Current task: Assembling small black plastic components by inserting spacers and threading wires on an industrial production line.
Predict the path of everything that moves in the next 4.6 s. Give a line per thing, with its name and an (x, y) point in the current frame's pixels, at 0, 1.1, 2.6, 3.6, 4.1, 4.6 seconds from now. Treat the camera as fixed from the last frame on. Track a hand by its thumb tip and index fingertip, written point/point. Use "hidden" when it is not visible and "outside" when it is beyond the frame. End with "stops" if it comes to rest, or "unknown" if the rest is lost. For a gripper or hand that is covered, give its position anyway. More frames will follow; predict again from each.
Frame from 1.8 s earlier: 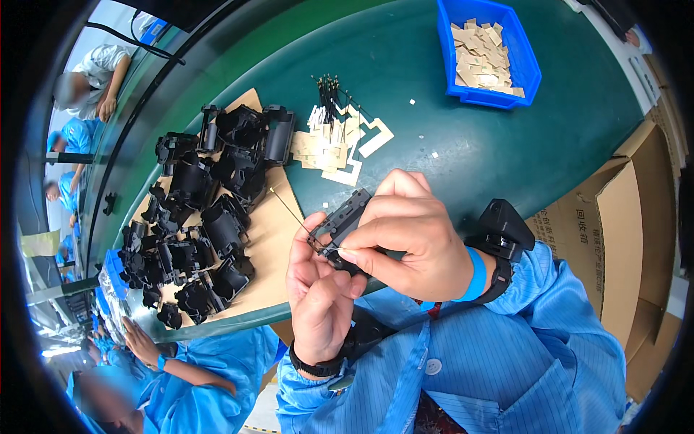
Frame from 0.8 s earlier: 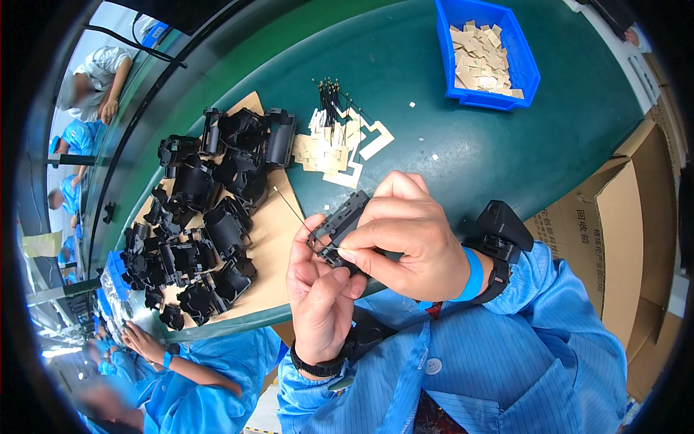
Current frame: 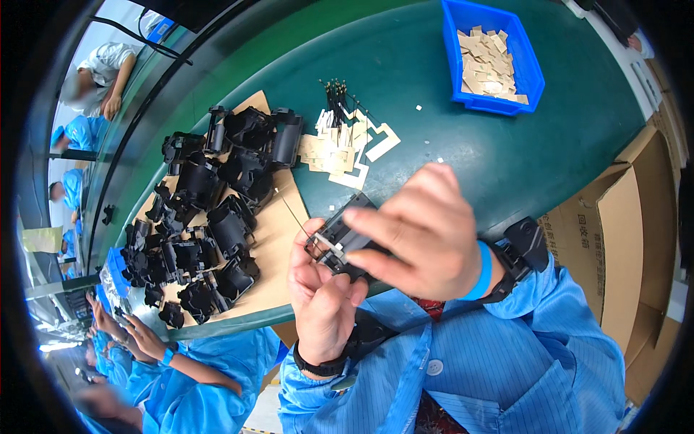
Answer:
black plastic housing: (347, 233) (353, 244) (354, 244) (336, 228) (325, 223) (311, 230)
flexible antenna with wire: (334, 251) (329, 255) (329, 254) (321, 247) (316, 249) (317, 258)
left hand: (346, 278)/(316, 219) (333, 260)/(320, 221) (342, 257)/(324, 223) (348, 266)/(304, 226) (337, 276)/(289, 231) (344, 277)/(281, 253)
right hand: (366, 255)/(360, 226) (367, 245)/(346, 212) (367, 246)/(346, 215) (363, 262)/(365, 247) (359, 264)/(360, 245) (358, 266)/(366, 253)

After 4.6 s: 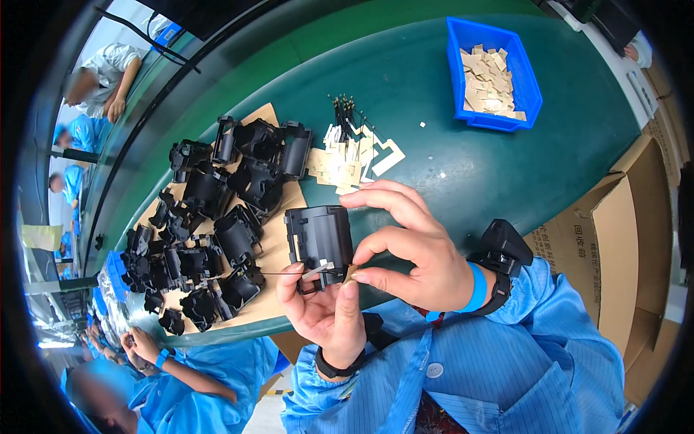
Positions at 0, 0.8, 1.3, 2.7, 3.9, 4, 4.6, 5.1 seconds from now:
black plastic housing: (320, 240) (338, 239) (352, 233) (366, 241) (151, 133) (147, 123) stops
black plastic housing: hidden hidden hidden hidden (203, 125) (203, 125) (203, 138) (150, 165)
flexible antenna with wire: (326, 267) (320, 259) (342, 252) (341, 261) hidden hidden hidden hidden
beige backing paper piece: (351, 273) (512, 69) hidden hidden hidden hidden hidden hidden
left hand: (351, 285)/(291, 262) (342, 290)/(297, 242) (362, 284)/(312, 234) (346, 275)/(322, 236) (140, 142)/(117, 152) (139, 154)/(119, 155) (213, 114)/(197, 111) (158, 142)/(153, 158)
right hand: (365, 275)/(374, 263) (525, 81)/(525, 71) (374, 267)/(390, 248) (366, 253)/(366, 192) (353, 166)/(355, 151) (352, 163)/(354, 152) (351, 175)/(355, 161) (346, 170)/(354, 163)

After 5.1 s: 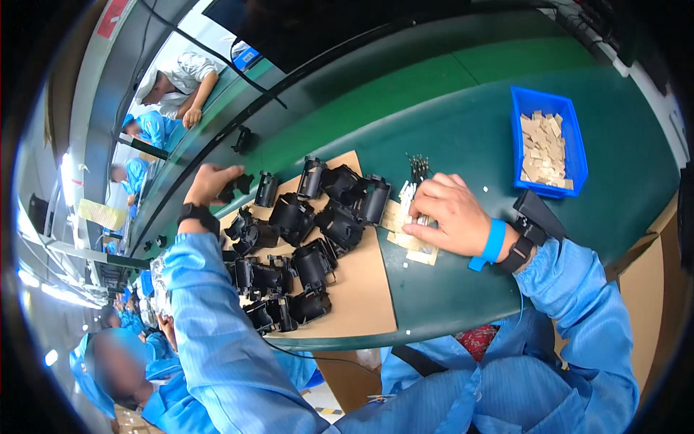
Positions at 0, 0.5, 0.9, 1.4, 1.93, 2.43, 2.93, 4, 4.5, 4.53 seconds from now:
black plastic housing: (233, 187) (265, 194) stops
flexible antenna with wire: hidden hidden hidden hidden (434, 220) (441, 257) (414, 257) (425, 305) stops
flexible antenna with wire: hidden hidden hidden hidden hidden (428, 249) (451, 231) (457, 220) stops
beige backing paper piece: hidden hidden hidden hidden hidden (441, 257) (414, 257) (430, 307) stops
left hand: (242, 167)/(234, 178) (236, 193)/(227, 201) (366, 375)/(356, 340) (413, 329)/(410, 309) (421, 333)/(420, 316) (441, 280)/(444, 257) (426, 273)/(426, 268) (426, 321)/(430, 305) stops
right hand: (415, 224)/(422, 218) (415, 216)/(416, 213) (419, 207)/(419, 205) (452, 244)/(441, 224) (454, 231)/(452, 224) (450, 272)/(440, 269) (454, 257)/(456, 260) (439, 314)/(432, 299) (437, 316)/(430, 305) (437, 316)/(430, 305)

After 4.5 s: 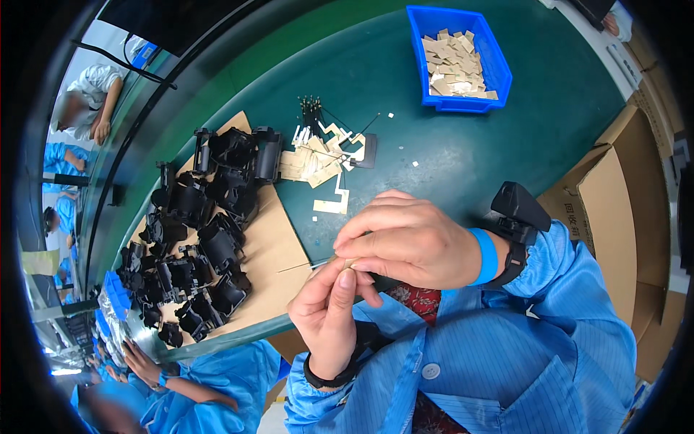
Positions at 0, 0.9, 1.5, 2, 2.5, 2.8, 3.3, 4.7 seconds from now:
black plastic housing: (229, 293) (229, 293) (229, 293) (229, 293) (229, 293) (229, 293) (230, 289) (337, 273)
flexible antenna with wire: (347, 263) (365, 270) (350, 244) (321, 268) (332, 280) (335, 275) (339, 243) (348, 274)
beige backing paper piece: (350, 263) (462, 36) hidden hidden hidden hidden hidden hidden
left hand: (347, 276)/(353, 255) (361, 293)/(364, 269) (351, 271)/(335, 255) (323, 279)/(326, 276) (335, 290)/(329, 288) (340, 286)/(336, 282) (259, 303)/(238, 289) (350, 308)/(292, 255)
right hand: (363, 267)/(350, 255) (471, 43)/(469, 36) (365, 263)/(365, 246) (357, 284)/(342, 270) (348, 277)/(342, 263) (347, 275)/(348, 266) (351, 239)/(353, 231) (360, 269)/(366, 258)

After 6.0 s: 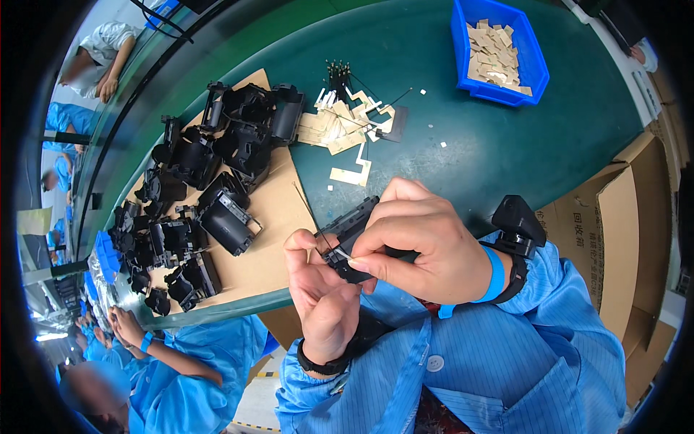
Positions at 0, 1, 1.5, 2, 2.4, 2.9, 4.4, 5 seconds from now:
black plastic housing: (352, 235) (352, 237) (352, 237) (351, 238) (351, 237) (362, 242) (363, 251) (349, 245)
flexible antenna with wire: (339, 257) (339, 258) (339, 258) (339, 258) (338, 261) (345, 253) (341, 260) (322, 250)
left hand: (349, 285)/(309, 228) (358, 285)/(310, 241) (355, 281)/(310, 239) (357, 279)/(310, 241) (354, 278)/(308, 238) (352, 277)/(311, 233) (343, 267)/(319, 248) (320, 255)/(318, 222)

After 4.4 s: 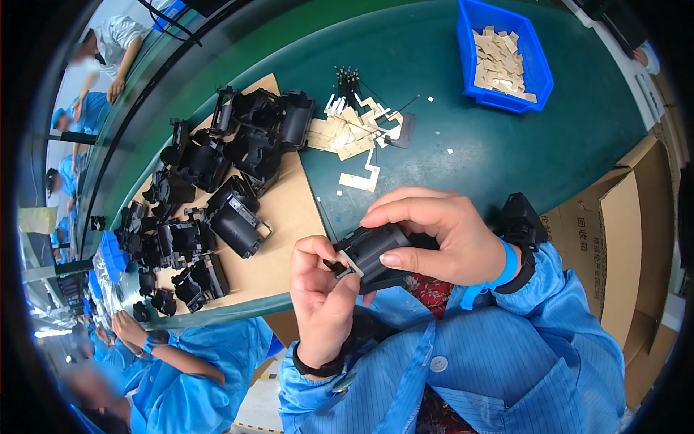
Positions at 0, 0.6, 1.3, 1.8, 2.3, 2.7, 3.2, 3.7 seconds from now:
black plastic housing: (372, 256) (359, 250) (346, 246) (336, 239) (334, 246) (346, 238) (348, 242) (356, 240)
flexible antenna with wire: (349, 264) (330, 254) (333, 265) (328, 266) (331, 276) (338, 263) (338, 266) (346, 266)
beige backing paper piece: hidden hidden hidden (352, 280) (358, 283) (440, 194) hidden hidden
left hand: (352, 271)/(328, 252) (328, 260)/(327, 227) (363, 283)/(319, 238) (353, 297)/(302, 243) (364, 287)/(300, 254) (367, 294)/(305, 240) (368, 300)/(313, 242) (380, 284)/(320, 239)
right hand: (390, 259)/(368, 225) (377, 249)/(359, 214) (374, 267)/(372, 247) (376, 289)/(368, 273) (374, 276)/(381, 267) (446, 183)/(459, 176) (468, 165)/(477, 130) (387, 257)/(399, 243)

